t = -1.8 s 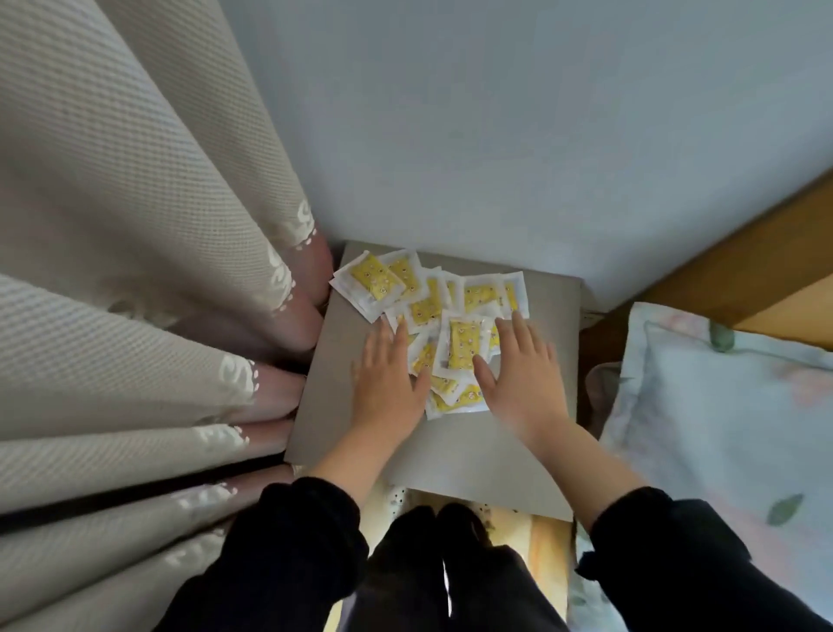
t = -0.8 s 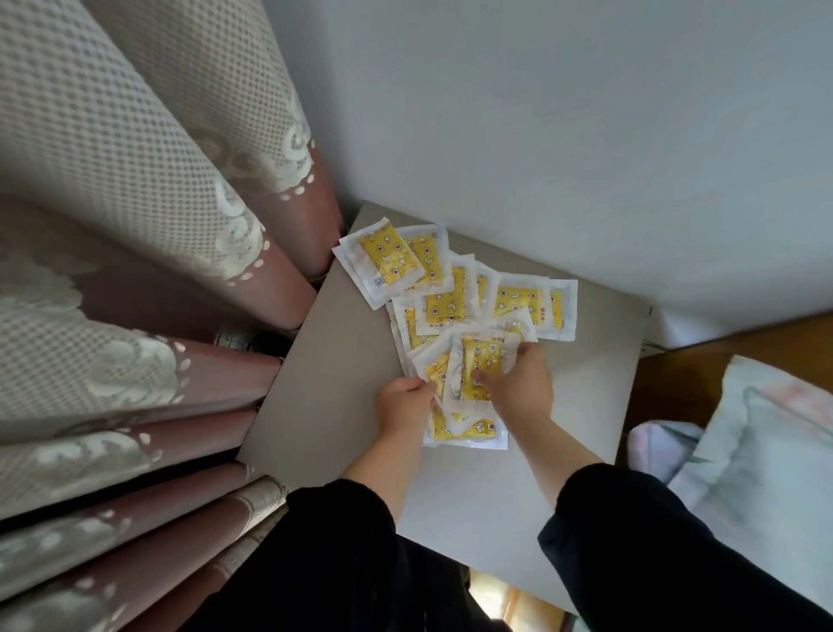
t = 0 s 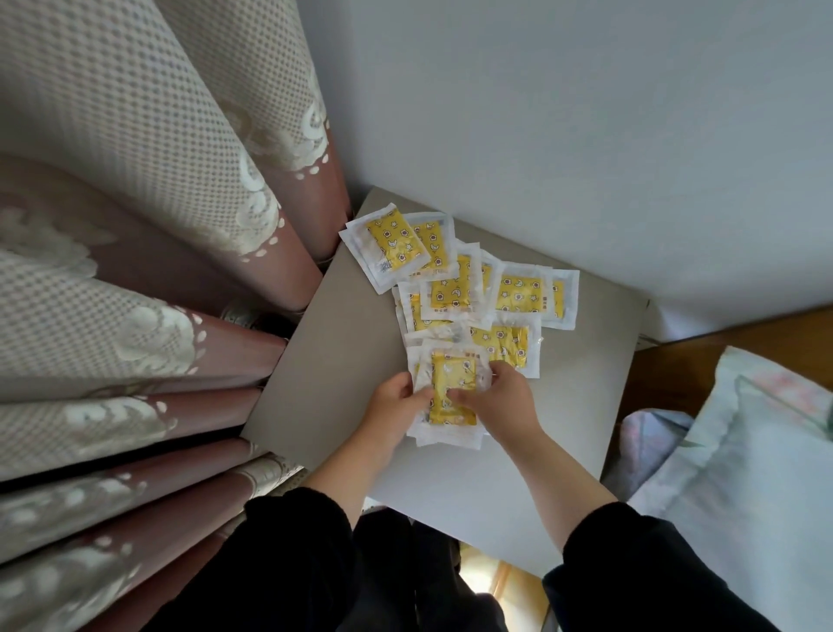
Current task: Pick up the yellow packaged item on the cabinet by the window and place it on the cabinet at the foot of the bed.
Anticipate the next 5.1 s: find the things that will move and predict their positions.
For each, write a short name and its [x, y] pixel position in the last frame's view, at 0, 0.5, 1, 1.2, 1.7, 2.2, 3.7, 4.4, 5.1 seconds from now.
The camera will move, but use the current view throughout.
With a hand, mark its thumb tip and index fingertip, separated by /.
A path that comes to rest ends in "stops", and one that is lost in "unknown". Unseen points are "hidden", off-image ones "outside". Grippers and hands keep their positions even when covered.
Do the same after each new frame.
stack of yellow packets in white wrappers: [450, 388] [379, 369] [398, 386] [406, 396] [404, 408] [401, 412] [430, 444] outside outside
stack of yellow packets in white wrappers: hidden [436, 360] [481, 388] [507, 394] [497, 437] [481, 454] [516, 457] outside outside
left hand: [431, 392]/[436, 382] [381, 395]/[385, 369] [411, 423]/[418, 380] [413, 426]/[422, 390] [400, 415]/[411, 401] [397, 417]/[404, 404] [434, 443]/[423, 430] outside/[379, 604] outside
right hand: [448, 392]/[471, 375] [434, 357]/[479, 345] [473, 378]/[492, 377] [502, 387]/[507, 374] [496, 421]/[466, 382] [467, 451]/[450, 413] [506, 460]/[514, 449] outside outside

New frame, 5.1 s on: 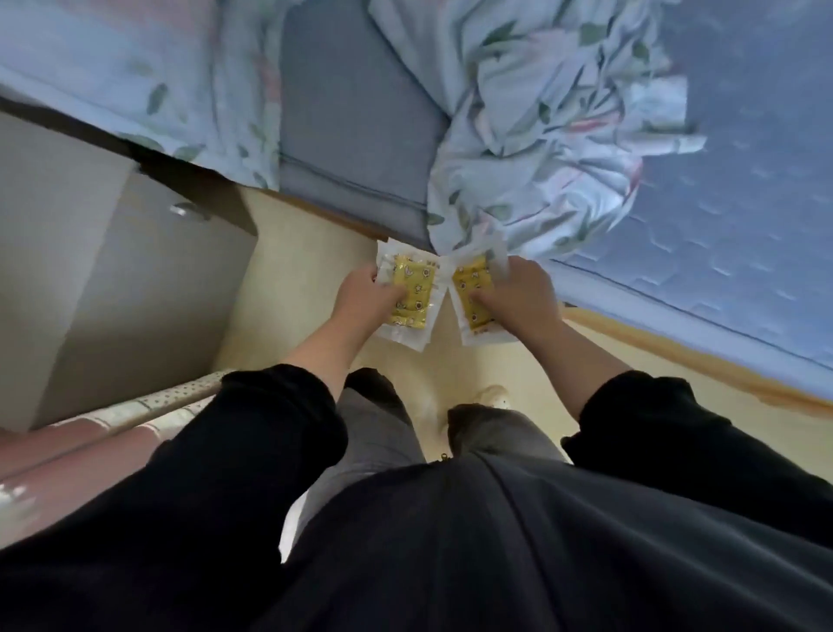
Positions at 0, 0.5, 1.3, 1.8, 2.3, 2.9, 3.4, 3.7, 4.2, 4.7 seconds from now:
stack of yellow packets in white wrappers: [411, 292] [720, 376] outside outside outside outside outside outside outside outside
stack of yellow packets in white wrappers: [478, 291] [754, 401] outside outside outside outside outside outside outside outside
left hand: [403, 291]/[401, 286] [718, 373]/[712, 363] outside outside outside outside outside outside outside outside
right hand: [472, 288]/[490, 284] [753, 395]/[766, 403] outside outside outside outside outside outside outside outside

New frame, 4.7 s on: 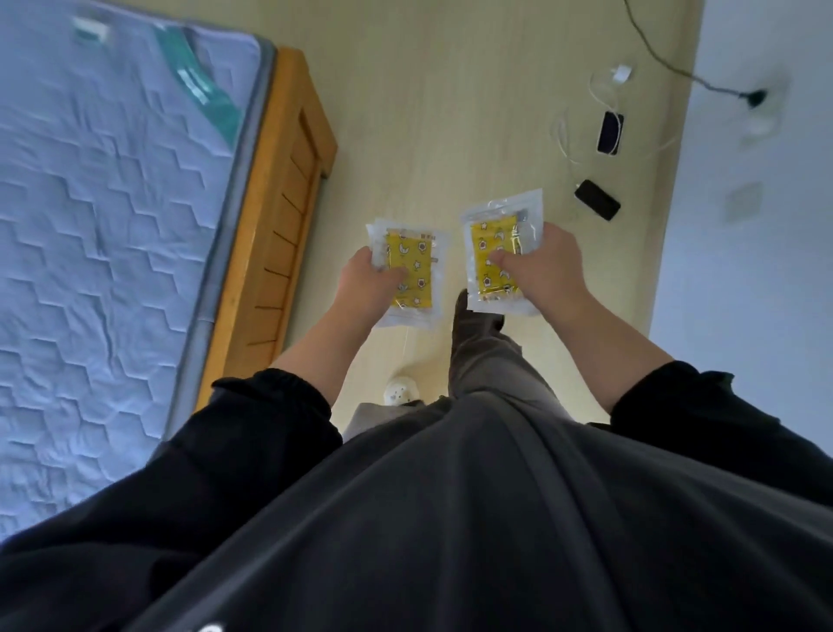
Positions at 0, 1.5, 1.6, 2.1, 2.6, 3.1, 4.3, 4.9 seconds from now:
stack of yellow packets in white wrappers: [409, 271] outside outside outside outside outside outside outside
stack of yellow packets in white wrappers: [500, 254] outside outside outside outside outside outside outside
left hand: [400, 269]/[394, 261] outside outside outside outside outside outside outside
right hand: [490, 251]/[508, 245] outside outside outside outside outside outside outside

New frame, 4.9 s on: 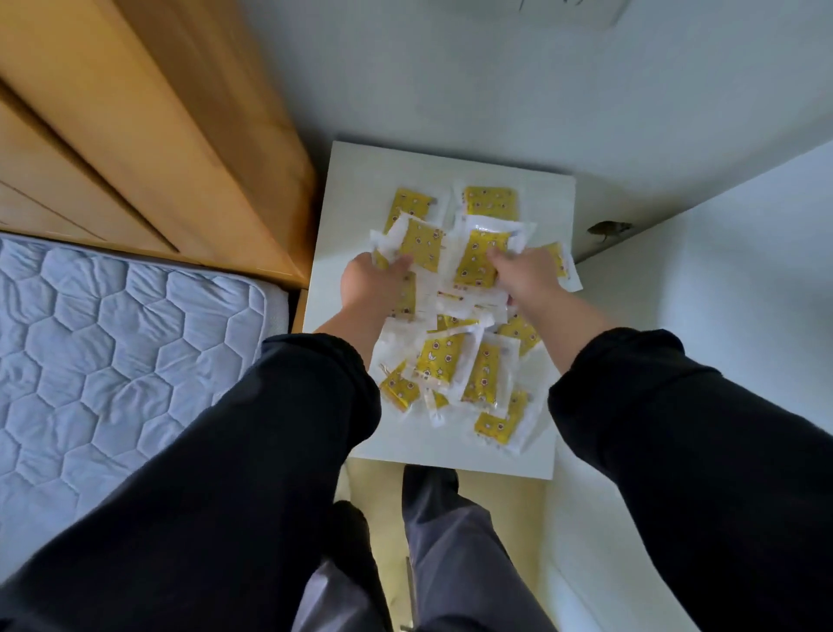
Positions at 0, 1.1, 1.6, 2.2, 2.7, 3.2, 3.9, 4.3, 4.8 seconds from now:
stack of yellow packets in white wrappers: [406, 270] [410, 353] [410, 353] hidden hidden hidden hidden hidden hidden
stack of yellow packets in white wrappers: [483, 259] [479, 353] [439, 444] hidden hidden hidden hidden hidden hidden
left hand: [406, 251]/[371, 255] [385, 363]/[371, 319] [170, 528]/[111, 475] unknown
right hand: [490, 249]/[492, 266] [477, 360]/[478, 382] [246, 457]/[246, 417] unknown

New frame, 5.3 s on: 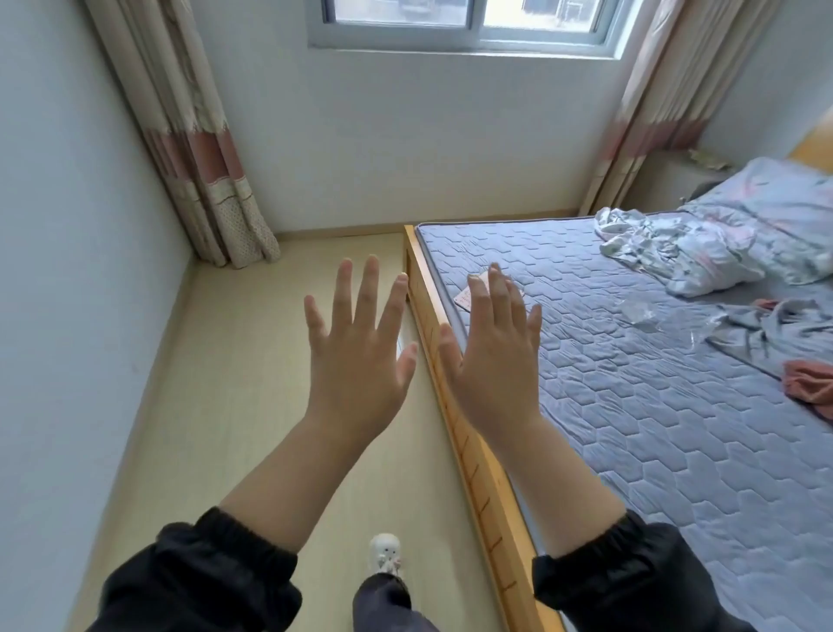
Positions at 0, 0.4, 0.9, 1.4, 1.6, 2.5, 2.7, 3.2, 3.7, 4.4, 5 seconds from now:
left hand: [410, 345]/[393, 282] [353, 180]/[341, 139] [324, 98]/[320, 75] [363, 71]/[359, 42] [382, 57]/[379, 32] [478, 54]/[485, 37] [510, 59]/[518, 43] [587, 67]/[597, 54] [662, 72]/[673, 60] [725, 93]/[734, 83] [713, 124]/[715, 120]
right hand: [446, 324]/[471, 283] [383, 163]/[400, 147] [338, 92]/[354, 74] [371, 64]/[386, 54] [389, 51]/[404, 43] [481, 51]/[497, 48] [514, 57]/[530, 56] [593, 65]/[609, 64] [667, 71]/[683, 65] [733, 89]/[745, 92] [729, 120]/[741, 120]

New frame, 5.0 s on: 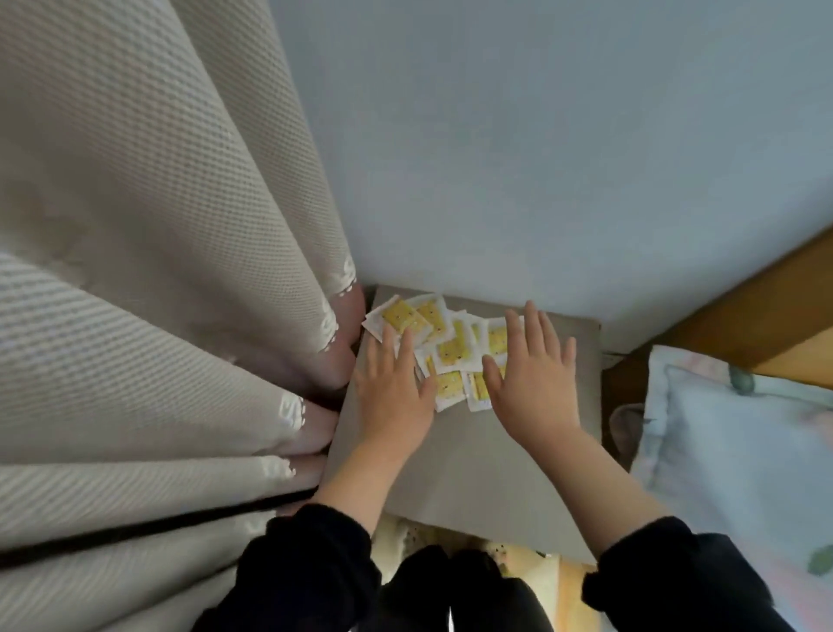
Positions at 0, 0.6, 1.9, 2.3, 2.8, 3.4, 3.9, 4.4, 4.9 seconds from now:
stack of yellow packets in white wrappers: [402, 319] [401, 321] [411, 386] [415, 389] [413, 388] [435, 394] [482, 450] outside outside
stack of yellow packets in white wrappers: [432, 315] [432, 315] [413, 306] [465, 332] [451, 345] [497, 354] [546, 436] outside outside
left hand: [430, 369]/[404, 322] [395, 343]/[396, 335] [396, 388]/[399, 380] [404, 395]/[407, 380] [402, 392]/[404, 379] [423, 394]/[426, 379] [469, 452]/[466, 431] outside outside
right hand: [486, 354]/[513, 309] [438, 338]/[448, 312] [423, 314]/[425, 307] [458, 339]/[471, 338] [452, 346]/[472, 336] [490, 361]/[493, 353] [536, 445]/[542, 431] outside outside

